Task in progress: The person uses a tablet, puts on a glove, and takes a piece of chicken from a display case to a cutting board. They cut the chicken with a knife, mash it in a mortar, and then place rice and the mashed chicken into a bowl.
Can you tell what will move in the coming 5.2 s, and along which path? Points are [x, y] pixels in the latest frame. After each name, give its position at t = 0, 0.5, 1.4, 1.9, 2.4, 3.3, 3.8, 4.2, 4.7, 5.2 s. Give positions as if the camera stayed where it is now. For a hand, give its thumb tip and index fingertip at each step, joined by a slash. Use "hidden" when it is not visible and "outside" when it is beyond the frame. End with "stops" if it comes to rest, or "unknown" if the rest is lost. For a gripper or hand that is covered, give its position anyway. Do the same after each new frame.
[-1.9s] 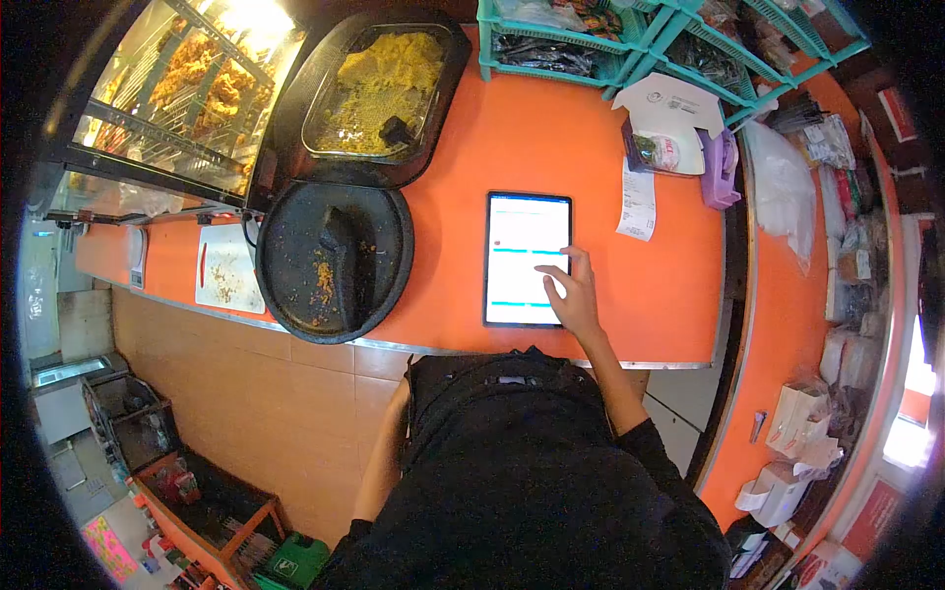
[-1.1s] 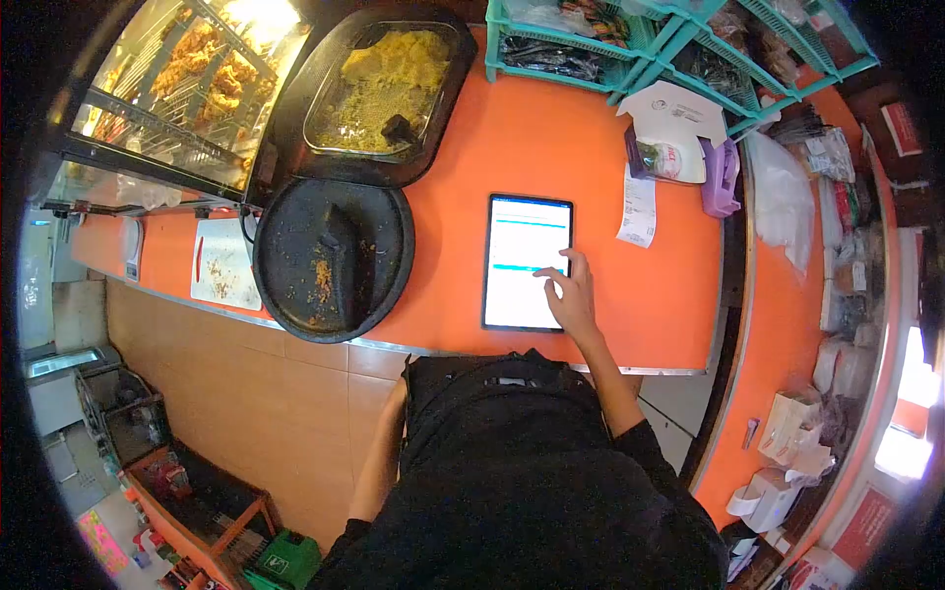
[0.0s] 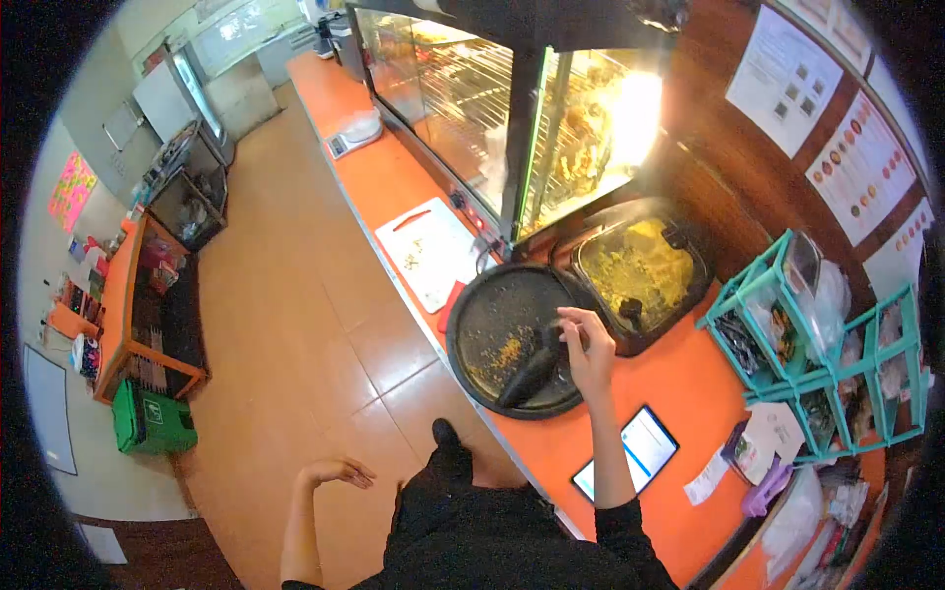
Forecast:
sliding glass door with red handle: [465, 118] [465, 118] [465, 118] [465, 118] [465, 118] [465, 118] [468, 105] [415, 75] [402, 71] [401, 73]
left hand: [363, 482]/[377, 485] [395, 218]/[401, 197] [344, 162]/[345, 147] [343, 206]/[361, 176] [332, 241]/[341, 223] [410, 183]/[413, 170] [487, 138]/[478, 133] [428, 94]/[424, 95] [412, 98]/[411, 98] [438, 124]/[450, 122]
right hand: [571, 322]/[566, 312] [472, 161]/[472, 166] [345, 160]/[340, 164] [357, 211]/[374, 199] [384, 207]/[401, 203] [460, 235]/[473, 236] [482, 210]/[481, 213] [467, 132]/[470, 132] [470, 114]/[476, 111] [452, 116]/[456, 118]

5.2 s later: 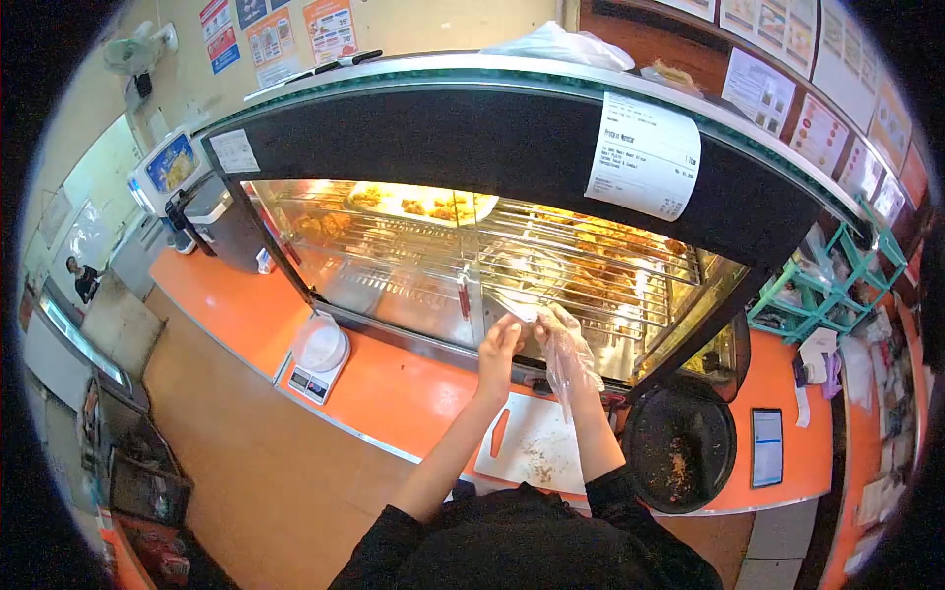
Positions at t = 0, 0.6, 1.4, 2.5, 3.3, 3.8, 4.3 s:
square steel container of rice: [521, 283] [533, 313] [447, 420] [370, 383] stops
square steel lid: [521, 271] [529, 304] [441, 414] [379, 382] [535, 352] [547, 346] [547, 346]
small dark scoop: hidden hidden hidden hidden [367, 382] [372, 388] [345, 364]
left hand: [515, 329]/[515, 315] [518, 351]/[494, 328] [410, 446]/[407, 419] [342, 397]/[343, 386] [477, 385]/[483, 369] [357, 373]/[363, 364] [340, 385]/[340, 381]
right hand: [543, 315]/[542, 313] [599, 330]/[587, 314] [482, 439]/[490, 426] [403, 405]/[405, 403] [570, 371]/[569, 382] [581, 374]/[578, 388] [537, 397]/[537, 396]

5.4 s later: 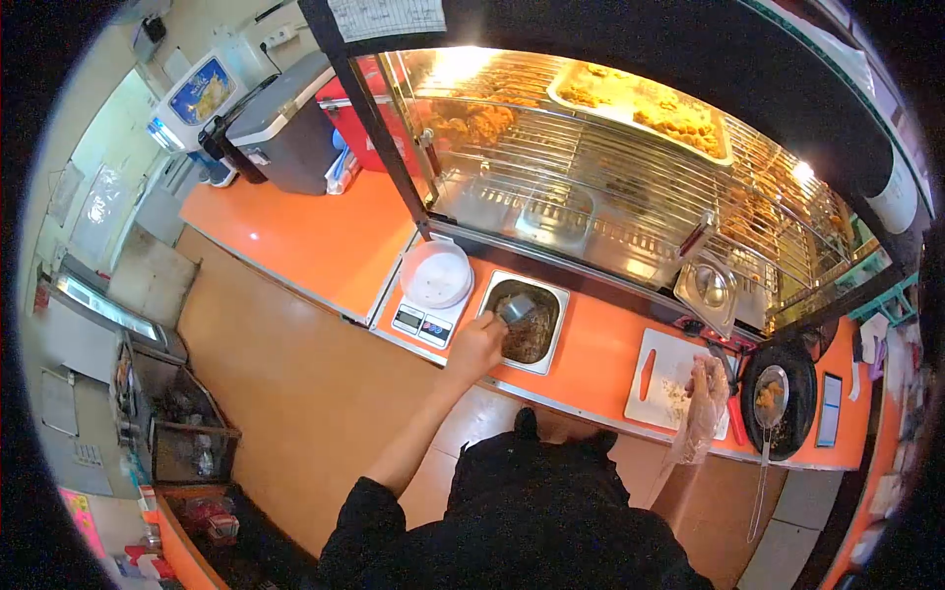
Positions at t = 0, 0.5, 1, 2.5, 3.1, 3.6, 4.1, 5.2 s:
small dark scoop: [515, 308] [495, 286] [432, 281] stops
red-handled knife: [732, 401] [732, 401] [732, 401] [732, 401] [732, 401] [732, 401] [732, 401] [702, 411]
left hand: [504, 338]/[506, 334] [473, 314]/[470, 312] [426, 296]/[424, 299] [541, 349]/[547, 370] [513, 368]/[524, 388] [542, 382]/[547, 399] [645, 384]/[636, 360] [634, 396]/[625, 377]
right hand: [701, 362]/[697, 359] [707, 376]/[702, 373] [727, 385]/[721, 385] [821, 295]/[820, 292] [836, 220]/[839, 210] [820, 198]/[824, 177] [706, 408]/[709, 381] [710, 439]/[713, 460]

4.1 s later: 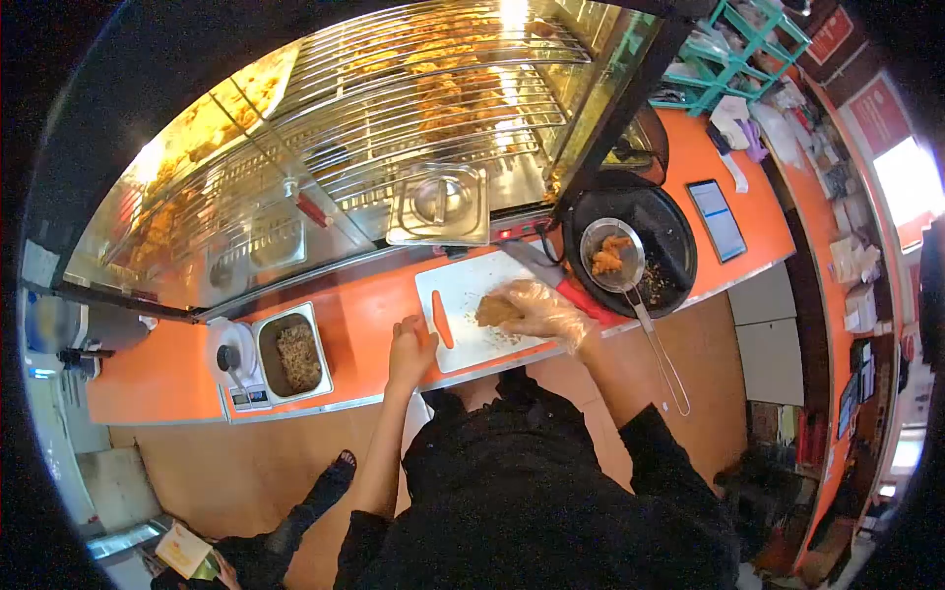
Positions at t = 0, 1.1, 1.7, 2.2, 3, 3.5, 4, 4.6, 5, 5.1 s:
fried chicken piece: [498, 311] [478, 316] [478, 316] [478, 316] [478, 316] [465, 323] stops
red-handled knife: [558, 282] [512, 330] [491, 330] [489, 331] [530, 300] [538, 286] stops
left hand: [435, 336]/[415, 318] [436, 352]/[415, 339] [441, 305]/[457, 279] [440, 305]/[455, 280] [411, 329]/[402, 291] [402, 362]/[386, 329] [404, 372]/[390, 339] [420, 366]/[416, 334] stops
right hand: [508, 329]/[496, 298] [536, 356]/[562, 370] [508, 358]/[524, 387] [504, 355]/[524, 381] [548, 330]/[572, 330] [474, 337]/[455, 315] [477, 339]/[458, 319] [480, 335]/[459, 314] stops

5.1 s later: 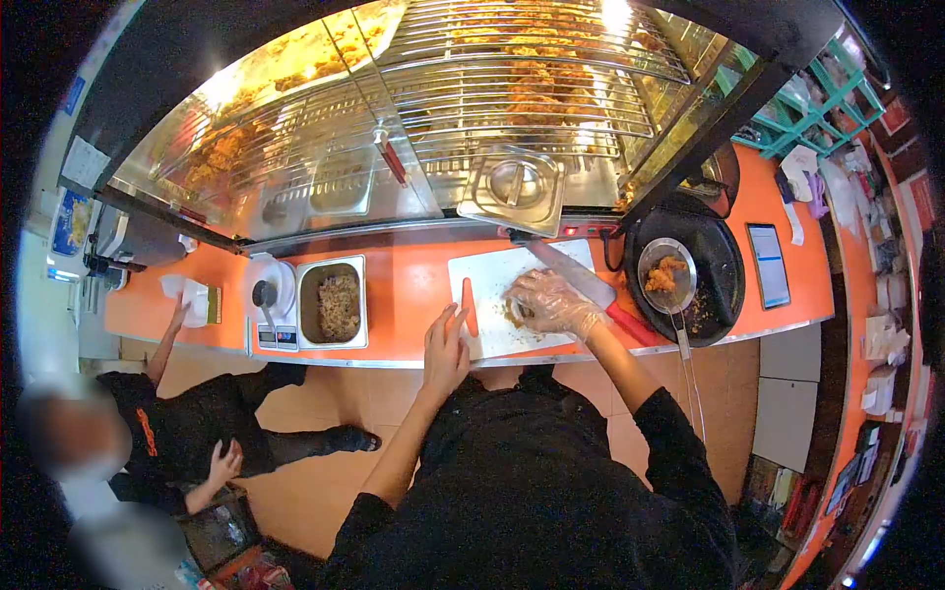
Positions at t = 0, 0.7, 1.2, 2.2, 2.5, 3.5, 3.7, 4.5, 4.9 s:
fried chicken piece: hidden hidden hidden hidden hidden hidden hidden [545, 71] [544, 128]
left hand: [460, 343]/[463, 309] [461, 344]/[463, 311] [463, 342]/[464, 311] [450, 343]/[452, 314] [437, 345]/[444, 317] [446, 346]/[458, 324] [453, 340]/[463, 318] [451, 341]/[443, 352] [513, 348]/[506, 352]
right hand: [524, 319]/[511, 299] [520, 332]/[502, 293] [520, 335]/[499, 294] [502, 344]/[513, 321] [507, 336]/[521, 319] [508, 319]/[534, 318] [530, 317]/[551, 314] [504, 76]/[516, 72] [536, 148]/[564, 110]

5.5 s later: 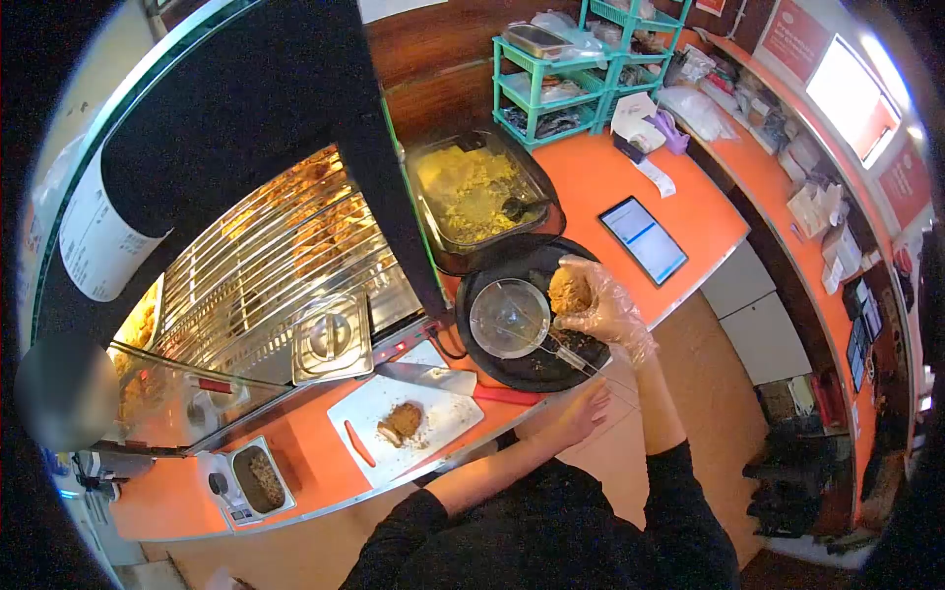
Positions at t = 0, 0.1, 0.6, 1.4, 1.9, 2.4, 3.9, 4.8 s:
fried chicken piece: [570, 291] [576, 289] [572, 341] [522, 360] stops
wire mesh strainer: [509, 319] [509, 319] [505, 324] [396, 430] [339, 465] [328, 463] stops
black stone pestle: hidden hidden hidden [556, 288] [550, 275] [549, 285] [514, 315] [515, 320]
left hand: [602, 385]/[611, 384] [605, 374]/[613, 371] [539, 388]/[550, 411] [436, 545]/[456, 558] [393, 549]/[416, 559] [386, 541]/[408, 549] stops
right hand: [561, 325]/[569, 267] [568, 322]/[579, 261] [580, 359]/[562, 317] [548, 308]/[556, 282] [553, 300]/[549, 269] [547, 311]/[560, 278] [503, 323]/[514, 297] [520, 360]/[501, 334]

